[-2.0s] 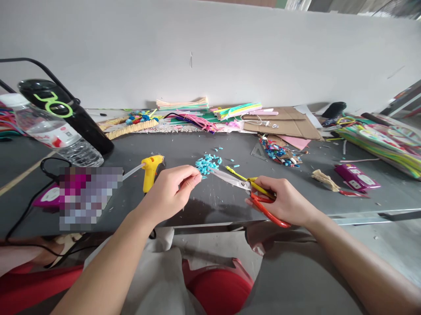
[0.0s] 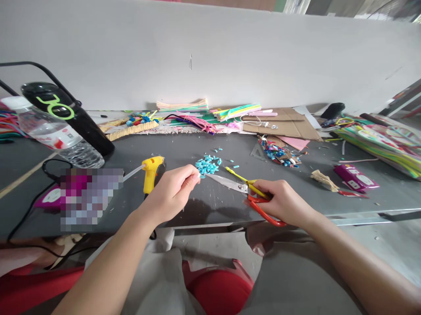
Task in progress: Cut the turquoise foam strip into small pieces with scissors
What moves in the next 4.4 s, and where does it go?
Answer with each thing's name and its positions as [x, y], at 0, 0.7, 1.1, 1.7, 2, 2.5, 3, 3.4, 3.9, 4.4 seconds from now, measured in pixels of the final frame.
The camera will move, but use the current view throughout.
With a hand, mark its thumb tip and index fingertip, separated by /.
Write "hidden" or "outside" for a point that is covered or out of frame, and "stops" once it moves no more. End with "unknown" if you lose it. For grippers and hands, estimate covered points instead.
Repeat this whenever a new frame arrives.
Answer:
scissors with red and yellow handles: [243, 188] [245, 190] [244, 190] [246, 187] [244, 198] [241, 197] [242, 200] [242, 201] stops
small turquoise foam piece: [200, 175] [201, 176] [202, 177] [201, 176] [192, 177] [185, 188] [183, 188] [187, 187] [186, 186] hidden
left hand: [198, 177]/[193, 188] [196, 176]/[195, 186] [197, 177]/[195, 186] [196, 177]/[195, 186] [188, 177]/[188, 185] [183, 187]/[181, 194] [175, 188]/[183, 186] [187, 187]/[183, 191] [184, 176]/[182, 178] [201, 171]/[201, 170]
right hand: [250, 201]/[265, 200] [249, 203]/[264, 201] [253, 202]/[266, 201] [249, 201]/[264, 200] [255, 208]/[259, 206] [254, 207]/[250, 196] [256, 207]/[250, 197] [256, 208]/[249, 198] stops

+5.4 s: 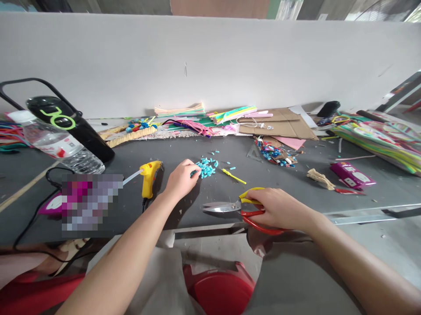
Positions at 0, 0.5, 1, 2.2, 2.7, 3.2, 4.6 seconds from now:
scissors with red and yellow handles: [237, 206] [239, 207] [241, 203] [242, 202] [245, 184] [244, 183] [239, 187]
small turquoise foam piece: hidden hidden [198, 165] [200, 168] [199, 168] [200, 171] [199, 176]
right hand: [251, 211]/[244, 203] [252, 212]/[246, 205] [253, 209]/[248, 202] [254, 208]/[250, 202] [250, 198]/[259, 191] [248, 200]/[256, 192] [241, 204]/[252, 199]

